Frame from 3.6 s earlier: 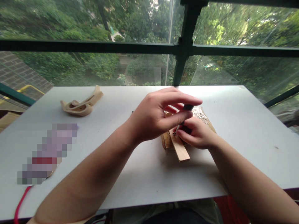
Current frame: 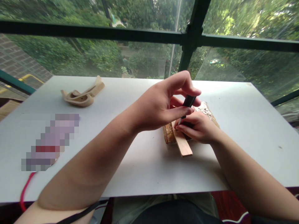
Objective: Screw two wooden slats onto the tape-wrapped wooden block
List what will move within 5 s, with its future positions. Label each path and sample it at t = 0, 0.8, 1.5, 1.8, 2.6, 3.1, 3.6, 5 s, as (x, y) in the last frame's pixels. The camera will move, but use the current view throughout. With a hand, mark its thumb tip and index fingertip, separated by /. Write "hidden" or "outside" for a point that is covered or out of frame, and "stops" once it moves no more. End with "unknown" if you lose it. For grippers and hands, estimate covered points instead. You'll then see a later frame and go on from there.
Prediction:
black-handled screwdriver: (187, 105) (189, 109) (185, 104) (190, 104) (191, 108) (193, 108) (191, 107) (191, 106)
left hand: (194, 110)/(198, 97) (198, 116)/(196, 104) (196, 105)/(190, 97) (198, 110)/(197, 100) (200, 113)/(198, 106) (198, 114)/(200, 107) (199, 111)/(196, 102) (203, 113)/(199, 100)

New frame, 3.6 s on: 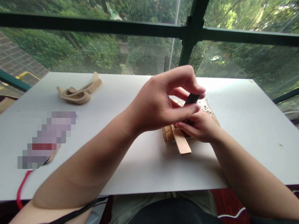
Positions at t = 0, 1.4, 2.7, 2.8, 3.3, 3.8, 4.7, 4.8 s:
left hand: (199, 108)/(196, 98) (204, 110)/(199, 96) (195, 110)/(207, 97) (196, 110)/(206, 98) (197, 106)/(196, 95) (200, 111)/(207, 95) (190, 106)/(205, 97) (191, 106)/(202, 98)

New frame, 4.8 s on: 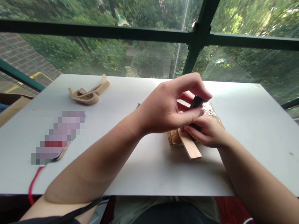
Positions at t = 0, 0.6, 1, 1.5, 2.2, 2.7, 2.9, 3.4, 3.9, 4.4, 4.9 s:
black-handled screwdriver: (196, 105) (196, 106) (204, 108) (202, 109) (198, 107) (197, 107) (197, 107) (200, 106) (200, 105) (201, 109) (197, 108)
left hand: (199, 111)/(210, 104) (201, 111)/(213, 105) (207, 113)/(205, 99) (206, 114)/(211, 101) (201, 112)/(202, 103) (196, 112)/(201, 104) (196, 112)/(202, 104) (207, 111)/(211, 99) (202, 110)/(205, 102) (200, 113)/(210, 106) (199, 111)/(211, 107)

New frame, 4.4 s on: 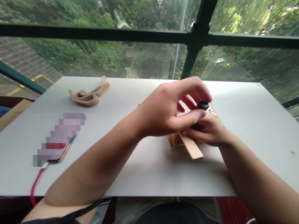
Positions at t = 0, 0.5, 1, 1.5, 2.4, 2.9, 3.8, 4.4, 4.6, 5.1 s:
left hand: (199, 113)/(209, 106) (199, 112)/(210, 107) (205, 113)/(205, 101) (198, 113)/(210, 106) (204, 112)/(212, 100) (200, 108)/(216, 104) (200, 111)/(215, 107) (201, 109)/(209, 105) (199, 111)/(213, 108) (197, 110)/(209, 109)
right hand: (187, 132)/(184, 129) (185, 129)/(181, 126) (185, 130)/(184, 127) (188, 131)/(185, 133) (187, 130)/(183, 129) (188, 130)/(189, 132) (190, 130)/(188, 132) (187, 131)/(187, 132) stops

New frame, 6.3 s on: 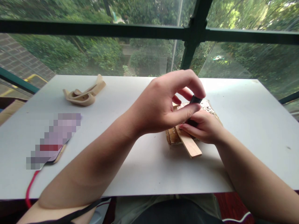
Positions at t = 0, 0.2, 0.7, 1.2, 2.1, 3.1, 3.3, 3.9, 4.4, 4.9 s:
black-handled screwdriver: (194, 103) (195, 106) (191, 107) (191, 106) (194, 105) (183, 115) (187, 112) (190, 109) (183, 110) (186, 110)
light wooden slat: (187, 141) (187, 141) (187, 140) (187, 140) (186, 138) (182, 136) (182, 136) (182, 138) (182, 138) (182, 140)
left hand: (195, 107)/(205, 101) (194, 109)/(203, 103) (202, 107)/(193, 105) (197, 106)/(194, 105) (201, 111)/(198, 106) (172, 127)/(175, 127) (171, 127)/(174, 126) (171, 128)/(174, 123) (176, 140)/(180, 126) (177, 135)/(177, 126)
right hand: (182, 126)/(182, 127) (182, 127)/(182, 127) (182, 128)/(183, 127) (185, 127)/(183, 129) (185, 133)/(183, 119) (190, 111)/(169, 107) (193, 113)/(178, 110) (188, 112)/(192, 112) (185, 113)/(173, 111) (181, 114)/(178, 112)

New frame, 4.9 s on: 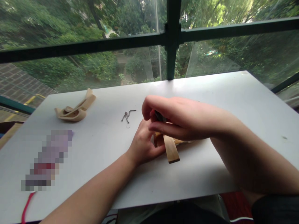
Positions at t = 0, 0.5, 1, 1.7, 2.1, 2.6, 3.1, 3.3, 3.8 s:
black-handled screwdriver: (159, 118) (159, 114) (169, 104) (188, 123) (185, 124) stops
light wooden slat: (170, 146) (169, 144) (168, 140) (166, 135) (166, 135) (166, 135) (167, 135) (165, 133) (163, 132)
left hand: (165, 140)/(163, 132) (164, 141)/(164, 132) (163, 132)/(166, 132) (169, 131)/(164, 128) (169, 132)/(165, 127) (167, 131)/(161, 131) (165, 131)/(166, 133) (169, 131)/(162, 129) (165, 123)/(155, 132)
right hand: (155, 123)/(151, 121) (160, 122)/(156, 117) (170, 112)/(164, 108) (182, 121)/(182, 121) (178, 122)/(178, 123) stops

